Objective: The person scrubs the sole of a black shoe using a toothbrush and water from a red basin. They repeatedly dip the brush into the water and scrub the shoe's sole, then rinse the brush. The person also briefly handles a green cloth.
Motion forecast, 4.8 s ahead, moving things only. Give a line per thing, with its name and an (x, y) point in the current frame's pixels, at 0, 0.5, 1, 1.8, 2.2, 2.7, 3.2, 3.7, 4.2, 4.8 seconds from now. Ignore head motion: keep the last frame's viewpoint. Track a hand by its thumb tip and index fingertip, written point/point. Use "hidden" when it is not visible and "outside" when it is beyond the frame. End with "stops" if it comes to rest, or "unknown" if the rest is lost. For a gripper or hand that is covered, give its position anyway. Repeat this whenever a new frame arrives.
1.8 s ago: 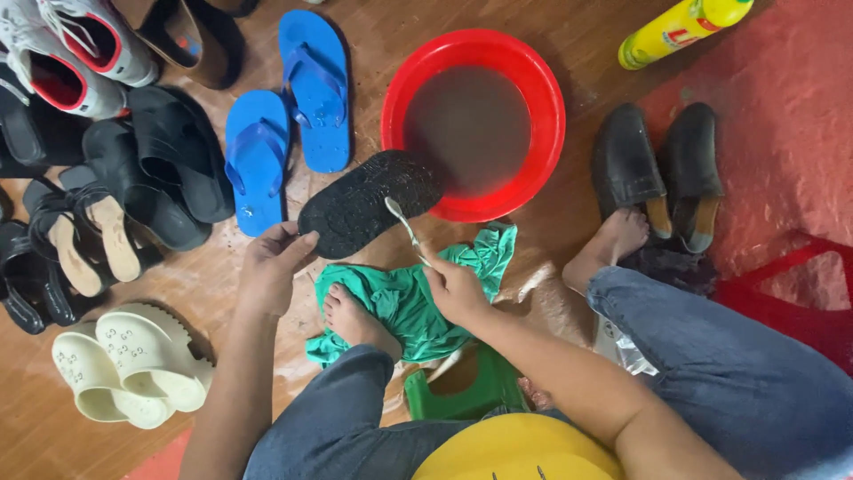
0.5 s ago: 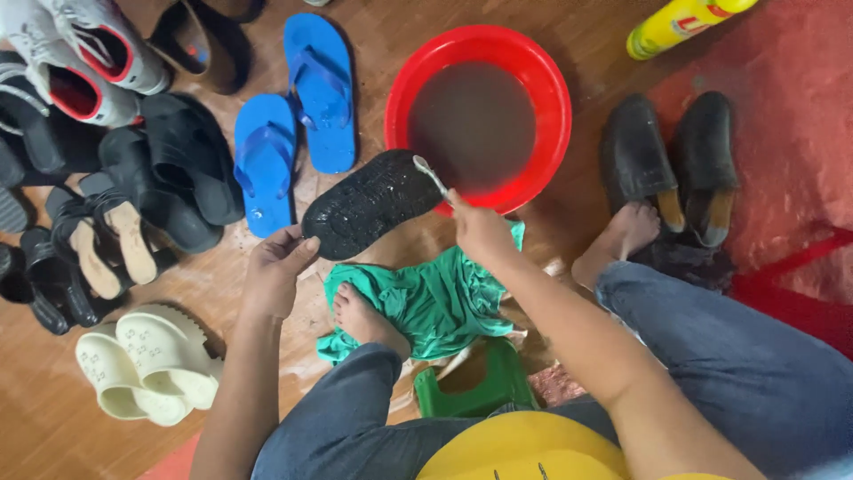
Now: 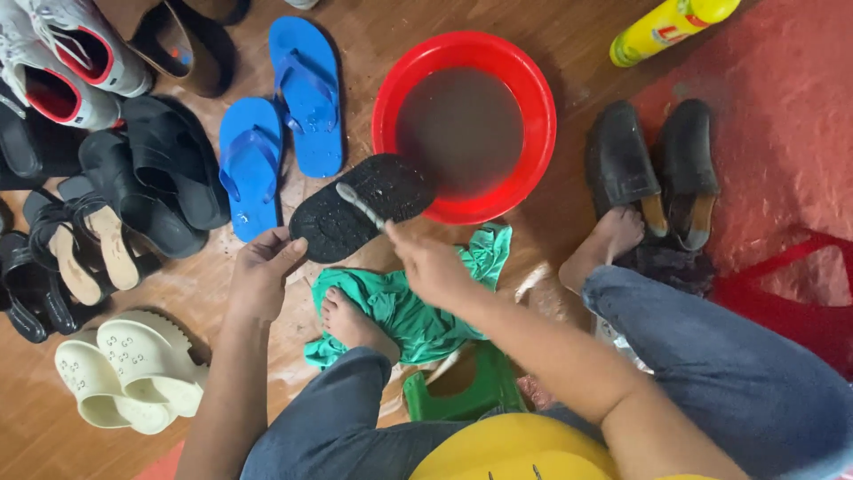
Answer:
white toothbrush: (372, 215) (400, 207) (445, 184) (446, 207) (475, 178) (431, 232) (400, 239) (439, 213) (403, 237) (432, 207)
right hand: (402, 257)/(382, 226) (424, 243)/(410, 214) (447, 216)/(442, 190) (461, 246)/(449, 209) (474, 197)/(477, 181) (427, 273)/(436, 280) (399, 292)/(409, 295) (437, 254)/(448, 256) (411, 288)/(417, 298) (438, 254)/(445, 252)

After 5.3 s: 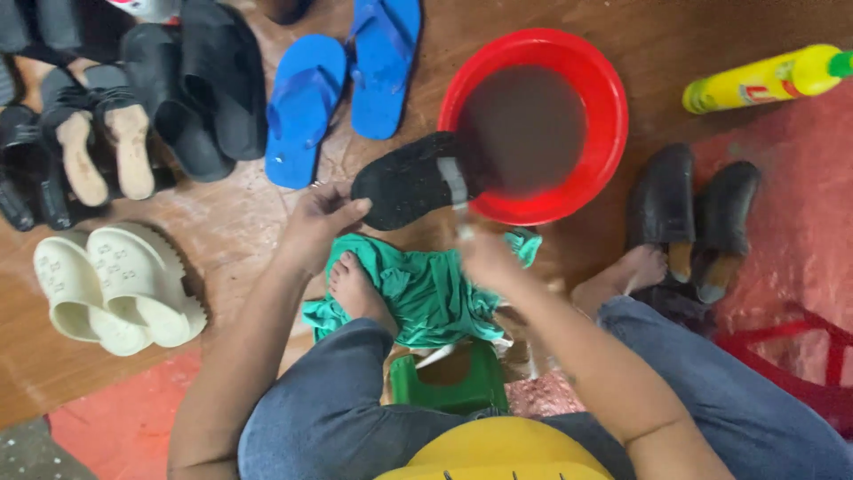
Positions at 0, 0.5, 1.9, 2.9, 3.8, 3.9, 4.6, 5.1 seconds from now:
white toothbrush: (460, 200) (429, 211) (469, 187) (473, 166) (458, 212) (479, 210) (478, 205) (453, 207)
right hand: (461, 244)/(458, 242) (433, 264)/(442, 269) (474, 241)/(473, 211) (478, 203)/(475, 170) (462, 263)/(458, 230) (475, 256)/(467, 242) (476, 251)/(467, 232) (462, 259)/(452, 216)

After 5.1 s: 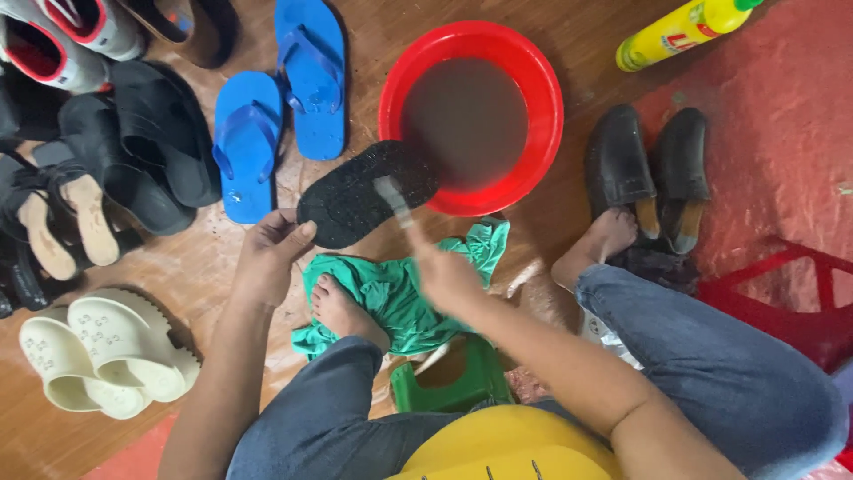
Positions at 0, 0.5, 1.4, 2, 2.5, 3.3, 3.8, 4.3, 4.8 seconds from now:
black slide sandal: (367, 193) (364, 189) (366, 193) (363, 195) (364, 192) (366, 192) (362, 212) (341, 218) (354, 203)
white toothbrush: (401, 211) (349, 217) (467, 156) (421, 182) (432, 205) (428, 207) (420, 211) (434, 181) (448, 190)
left hand: (318, 222)/(313, 217) (315, 219)/(311, 213) (315, 226)/(312, 219) (317, 224)/(313, 219) (316, 223)/(310, 218) (328, 222)/(317, 215) (347, 216)/(336, 227) (340, 194)/(328, 202) (332, 211)/(328, 208)
right hand: (420, 259)/(403, 219) (387, 269)/(368, 236) (469, 167)/(467, 155) (431, 224)/(425, 191) (433, 253)/(429, 240) (441, 248)/(437, 221) (437, 253)/(434, 219) (449, 222)/(444, 191) (459, 222)/(457, 198)

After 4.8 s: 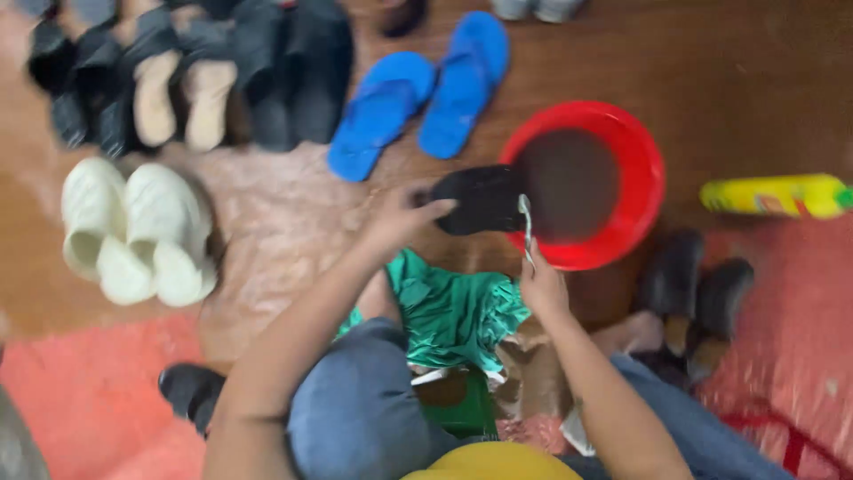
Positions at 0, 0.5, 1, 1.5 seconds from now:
white toothbrush: (528, 231) (519, 210) (563, 215) (530, 222)
right hand: (526, 262)/(530, 241) (519, 241)/(517, 218) (556, 242)/(561, 220) (529, 253)/(530, 233)

